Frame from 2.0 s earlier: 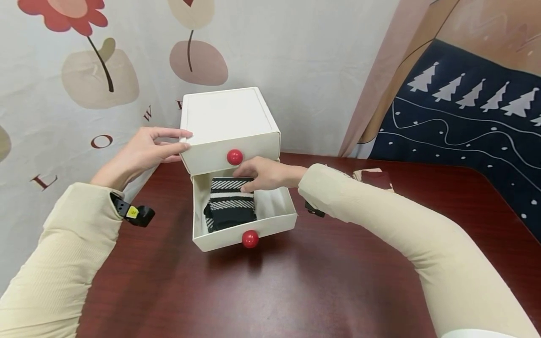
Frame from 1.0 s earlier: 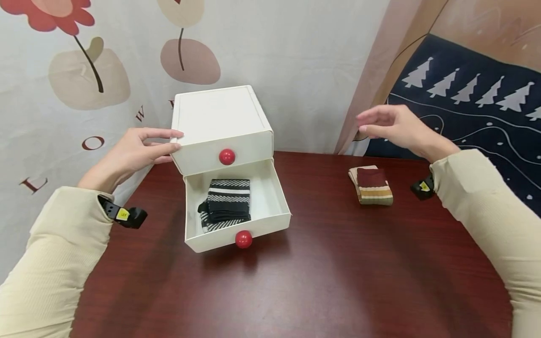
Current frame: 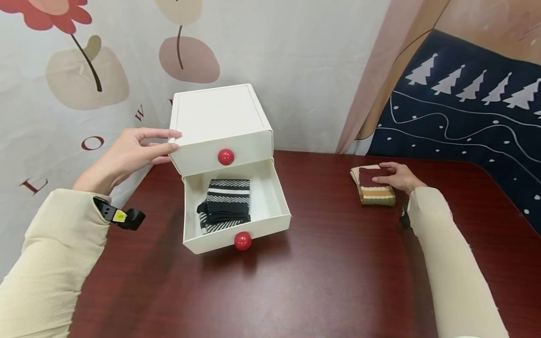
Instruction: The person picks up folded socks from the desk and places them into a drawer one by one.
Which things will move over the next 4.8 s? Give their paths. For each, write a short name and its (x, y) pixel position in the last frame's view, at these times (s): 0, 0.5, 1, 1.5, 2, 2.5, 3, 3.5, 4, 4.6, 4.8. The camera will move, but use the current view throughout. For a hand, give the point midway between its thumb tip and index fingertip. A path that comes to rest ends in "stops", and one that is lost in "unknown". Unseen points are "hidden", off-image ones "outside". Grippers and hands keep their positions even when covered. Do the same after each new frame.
maroon socks with cream and yellow stripes: (374, 185) (373, 186) (373, 187) (370, 184) (344, 170) (296, 167) (266, 183) (258, 188) (250, 197) stops
right hand: (370, 171) (371, 174) (373, 176) (368, 170) (339, 153) (286, 146) (258, 163) (249, 168) (243, 179) stops

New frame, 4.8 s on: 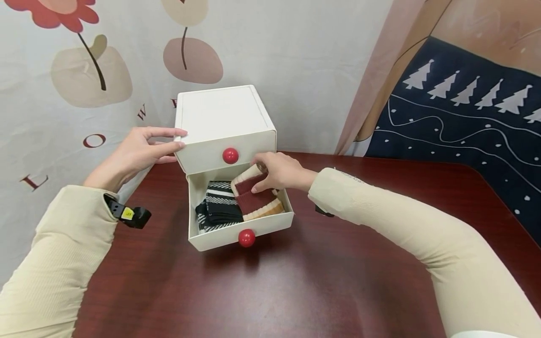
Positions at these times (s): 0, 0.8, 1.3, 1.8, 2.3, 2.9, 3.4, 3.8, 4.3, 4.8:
white drawer with red knob: (242, 219) (242, 219) (242, 219) (242, 219) (242, 215) (242, 211) (241, 206) (239, 201) (237, 192) (235, 187)
right hand: (244, 178) (270, 155) (253, 240) (241, 245) (239, 236) (240, 230) (238, 223) (236, 215) (233, 203) (231, 192)

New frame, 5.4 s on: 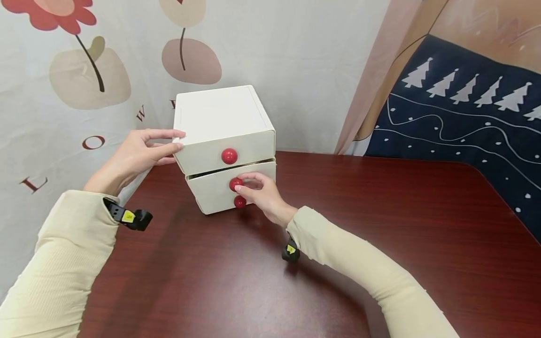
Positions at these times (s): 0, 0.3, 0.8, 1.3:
right hand: (228, 183) (227, 180) (233, 183) (299, 194)

